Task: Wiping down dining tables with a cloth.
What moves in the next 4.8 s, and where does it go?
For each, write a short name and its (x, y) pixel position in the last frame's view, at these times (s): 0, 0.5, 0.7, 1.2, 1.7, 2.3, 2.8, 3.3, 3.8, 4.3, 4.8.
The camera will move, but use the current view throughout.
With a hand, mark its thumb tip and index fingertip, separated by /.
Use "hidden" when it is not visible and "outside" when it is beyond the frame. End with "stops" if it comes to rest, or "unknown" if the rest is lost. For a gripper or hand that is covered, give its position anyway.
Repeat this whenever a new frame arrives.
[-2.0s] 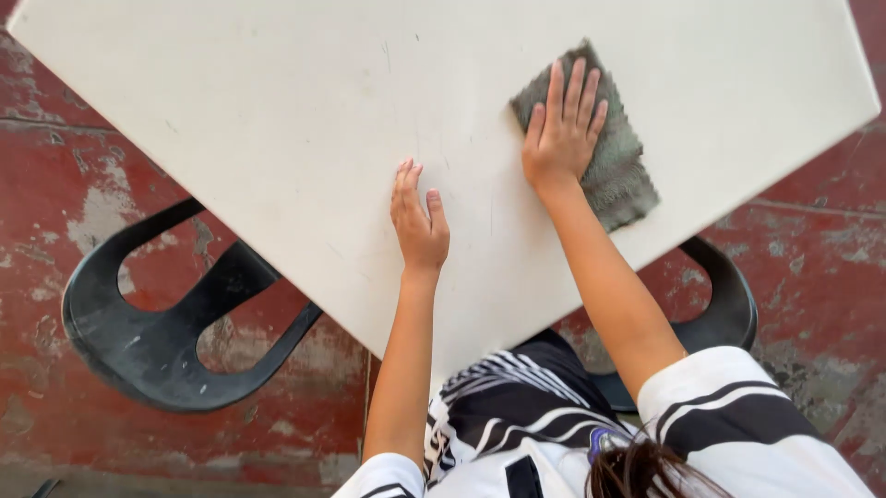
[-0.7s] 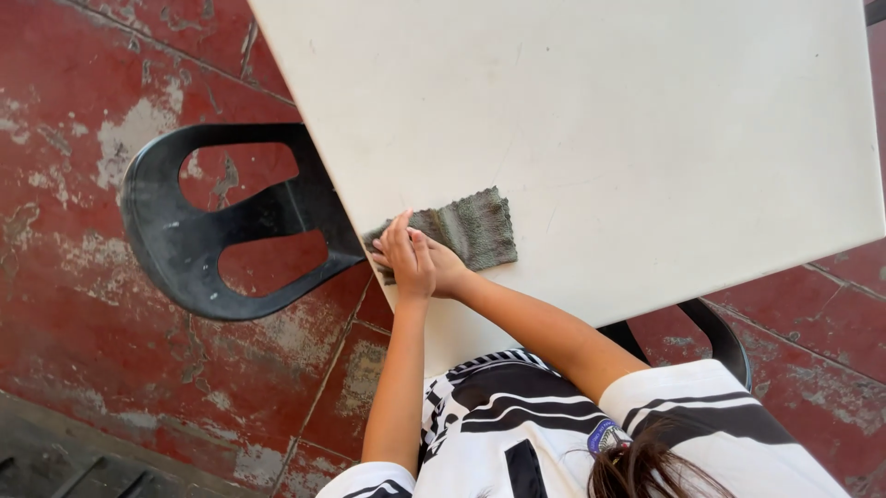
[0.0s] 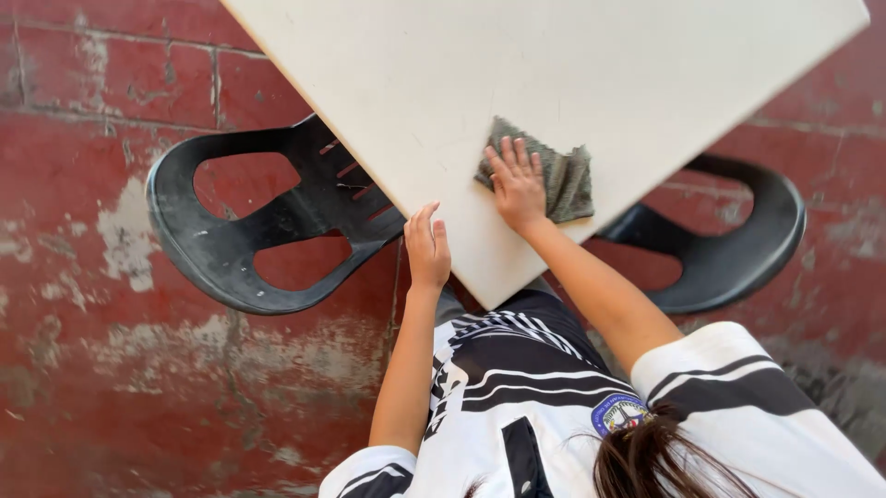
gray-green cleaning cloth: (537, 172) (488, 267) (563, 301) (790, 428) outside outside outside outside outside outside outside
left hand: (438, 222)/(435, 205) (483, 280)/(477, 251) (550, 314)/(555, 278) (773, 453)/(780, 434) outside outside outside outside outside outside outside
right hand: (495, 175)/(489, 150) (507, 262)/(494, 246) (593, 310)/(580, 285) (790, 440)/(793, 415) outside outside outside outside outside outside outside

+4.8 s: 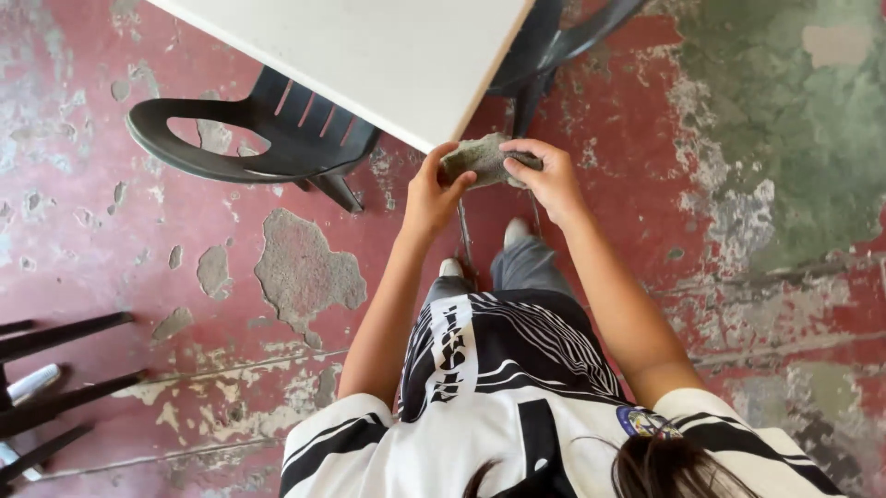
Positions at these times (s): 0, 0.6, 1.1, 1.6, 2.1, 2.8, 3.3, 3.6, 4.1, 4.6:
gray-green cleaning cloth: (485, 162) (421, 32) (430, 71) (340, 29) outside (381, 54) (282, 29) (313, 60) (310, 64) (187, 130)
left hand: (469, 180)/(451, 147) (431, 84)/(421, 70) (398, 83)/(377, 80) (379, 107)/(365, 104) (359, 81)/(347, 75) (345, 80)/(336, 74) (230, 61)/(219, 54) (243, 70)/(239, 64) (257, 136)/(253, 125) (118, 168)/(113, 157)
right hand: (503, 169)/(501, 152) (466, 55)/(445, 33) (436, 56)/(417, 38) (343, 69)/(320, 52) (397, 7)/outside (376, 86)/(350, 68) (273, 62)/(254, 35) (304, 89)/(288, 61) (301, 89)/(285, 50) (178, 104)/(180, 111)

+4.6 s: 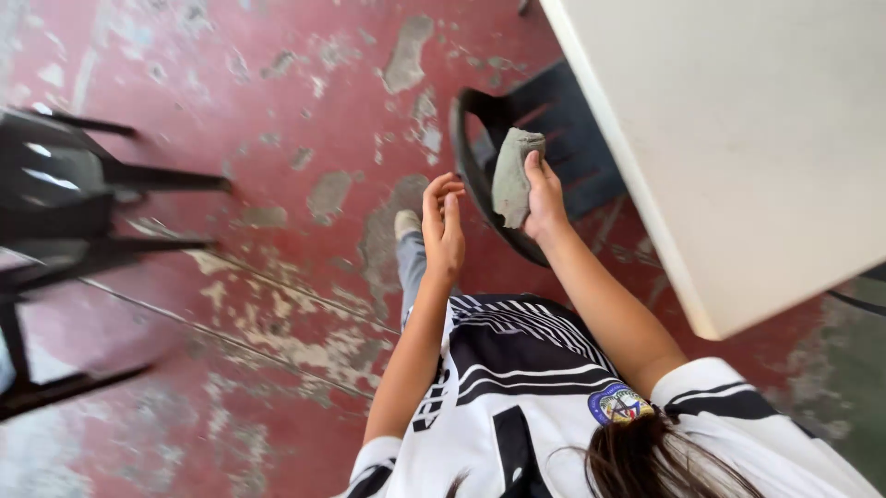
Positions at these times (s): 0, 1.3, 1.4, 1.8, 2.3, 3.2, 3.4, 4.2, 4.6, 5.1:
gray-green cleaning cloth: (515, 176) outside outside outside outside outside outside outside outside outside
left hand: (453, 198)/(451, 179) outside outside outside outside outside outside outside outside outside
right hand: (534, 154)/(517, 148) outside outside outside outside outside outside outside outside outside

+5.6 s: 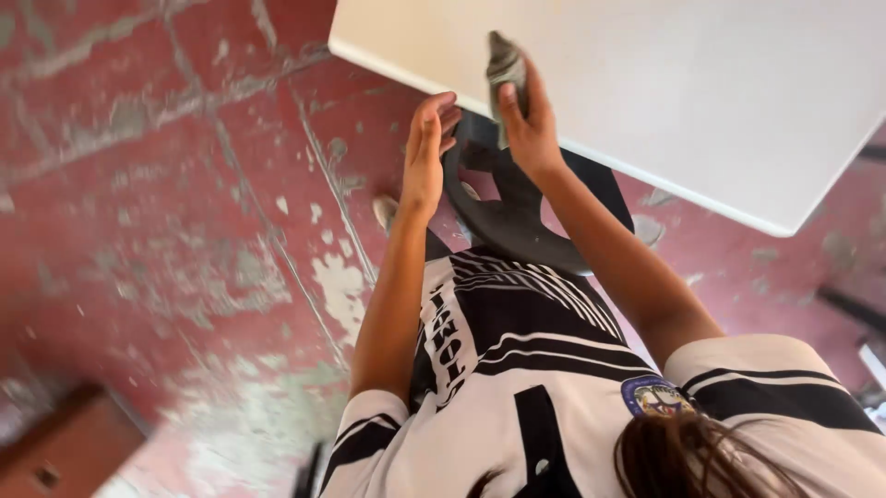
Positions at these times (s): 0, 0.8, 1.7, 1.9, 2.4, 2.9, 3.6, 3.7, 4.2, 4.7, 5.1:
gray-green cleaning cloth: (505, 80) (513, 57) (599, 109) (588, 24) (407, 7) outside outside outside outside outside outside
left hand: (425, 110)/(446, 91) outside outside outside outside outside outside outside outside outside outside
right hand: (502, 85)/(509, 45) (485, 65)/(489, 25) (572, 94)/(608, 70) (560, 6)/outside (374, 38)/outside outside outside outside outside outside outside

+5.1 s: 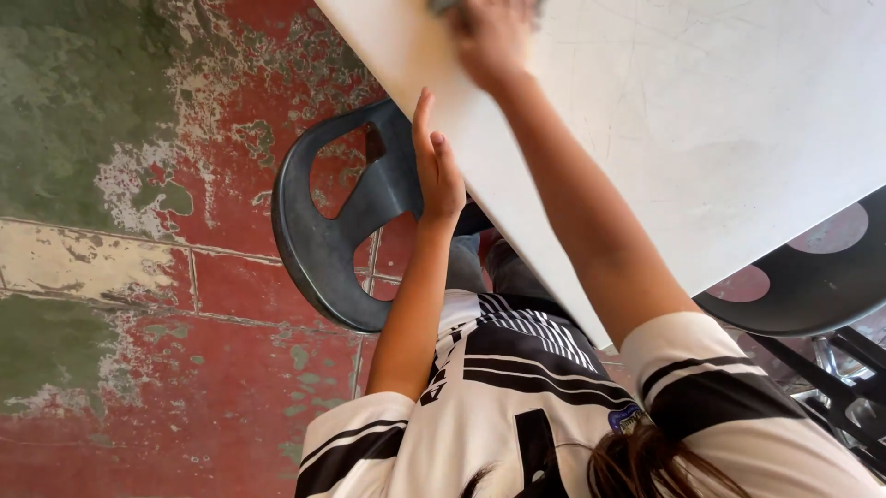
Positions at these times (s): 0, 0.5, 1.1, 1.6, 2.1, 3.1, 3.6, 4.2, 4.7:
gray-green cleaning cloth: (482, 7) (516, 23) (561, 45) (715, 236) (775, 216) (875, 19) (862, 14) outside outside
left hand: (437, 132)/(428, 92) (387, 131)/(383, 84) (477, 151)/(473, 113) (670, 253)/(662, 217) (744, 228)/(732, 190) (780, 109)/(754, 69) (763, 110)/(734, 72) (727, 109)/(700, 68) (720, 78)/(684, 41)

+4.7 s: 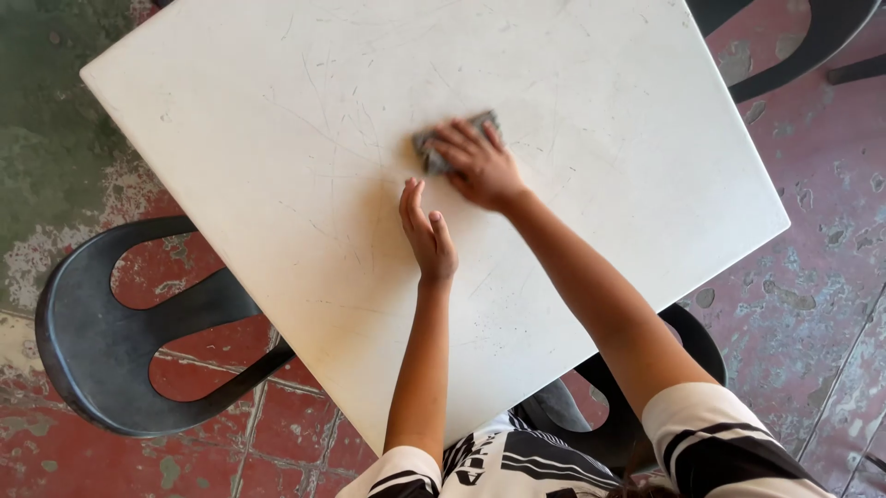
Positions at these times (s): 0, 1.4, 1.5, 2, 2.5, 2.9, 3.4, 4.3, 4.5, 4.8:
gray-green cleaning cloth: (458, 142) (489, 42) (541, 38) (637, 166) (746, 288) outside outside outside outside outside
left hand: (434, 214)/(418, 184) (487, 73)/(468, 43) (537, 62)/(522, 31) (636, 197)/(627, 162) (770, 360)/(765, 317) outside outside outside outside outside
right hand: (451, 179)/(434, 145) (465, 73)/(464, 27) (510, 62)/(518, 18) (600, 176)/(627, 139) (734, 311)/(758, 286) outside outside outside outside outside

